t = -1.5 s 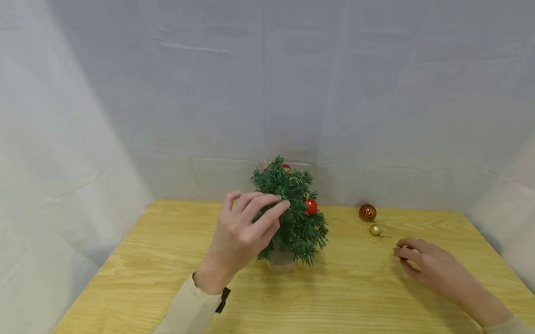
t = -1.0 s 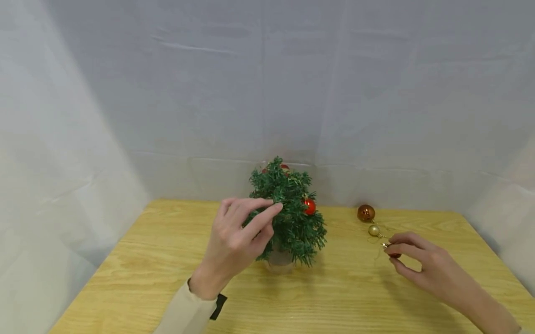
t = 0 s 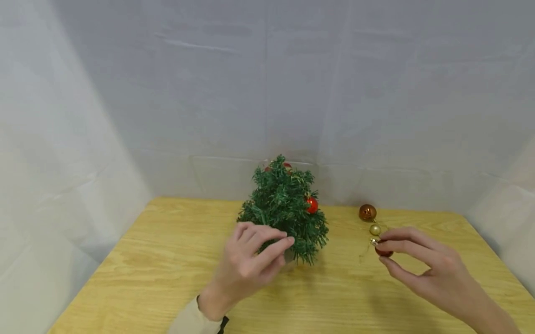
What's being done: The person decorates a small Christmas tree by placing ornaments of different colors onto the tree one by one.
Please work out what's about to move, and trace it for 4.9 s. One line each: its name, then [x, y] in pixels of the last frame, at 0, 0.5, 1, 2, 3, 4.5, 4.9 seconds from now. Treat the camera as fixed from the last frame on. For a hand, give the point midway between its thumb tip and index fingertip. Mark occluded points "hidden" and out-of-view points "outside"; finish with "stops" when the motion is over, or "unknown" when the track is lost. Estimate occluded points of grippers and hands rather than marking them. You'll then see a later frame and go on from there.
small dark red ball ornament: [384, 249] [375, 254] [360, 262] [347, 270] [367, 277] [315, 266] [307, 260]
left hand: [283, 241] [299, 255] [313, 263] [315, 264] [310, 261] [291, 253] [278, 238]
right hand: [370, 255] [363, 260] [350, 271] [336, 279] [331, 272] [326, 258] [313, 247]

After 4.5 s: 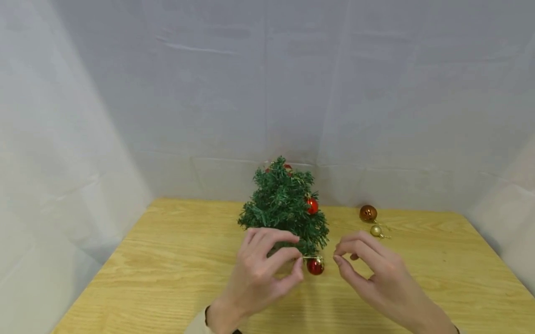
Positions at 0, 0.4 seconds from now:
left hand: [292, 253] [279, 238]
right hand: [326, 258] [314, 247]

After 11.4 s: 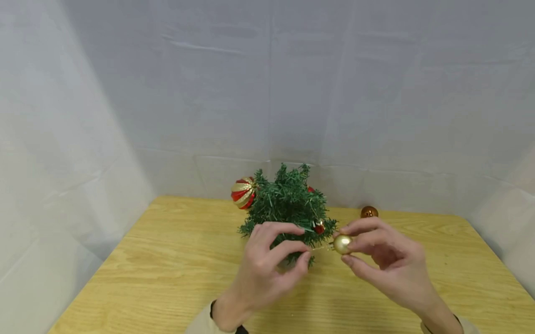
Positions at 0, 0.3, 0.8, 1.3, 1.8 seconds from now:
small gold ball ornament: [343, 244] [343, 249] [343, 256] [321, 256] [299, 255]
left hand: [301, 248] [292, 240] [292, 241] [290, 241] [282, 235]
right hand: [339, 253] [332, 256] [312, 246] [308, 246] [309, 237]

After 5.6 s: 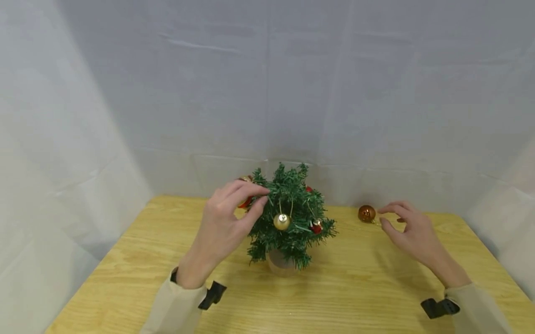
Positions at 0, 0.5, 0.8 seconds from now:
shiny bronze ball ornament: [366, 213] [366, 213] [370, 229]
right hand: [369, 216] [370, 221] [376, 229]

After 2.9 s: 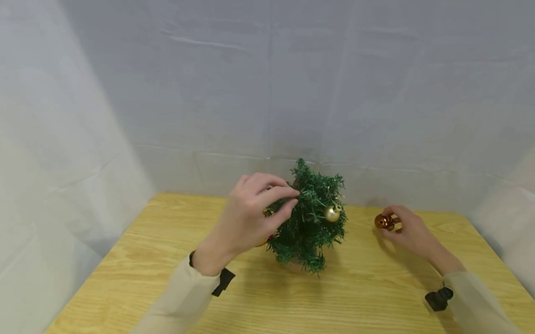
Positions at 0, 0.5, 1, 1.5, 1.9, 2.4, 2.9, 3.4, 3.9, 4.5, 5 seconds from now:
shiny bronze ball ornament: [384, 222] [385, 225] [388, 223] [392, 224] [392, 228] [389, 235] [381, 237] [367, 239] [355, 244] [345, 246] [346, 246]
left hand: [288, 199] [268, 197] [267, 198] [267, 198] [266, 198] [266, 199] [267, 199] [282, 220] [304, 247] [310, 254] [305, 249]
right hand: [371, 223] [373, 226] [379, 223] [385, 222] [383, 228] [382, 236] [374, 239] [357, 242] [348, 246] [340, 248] [340, 248]

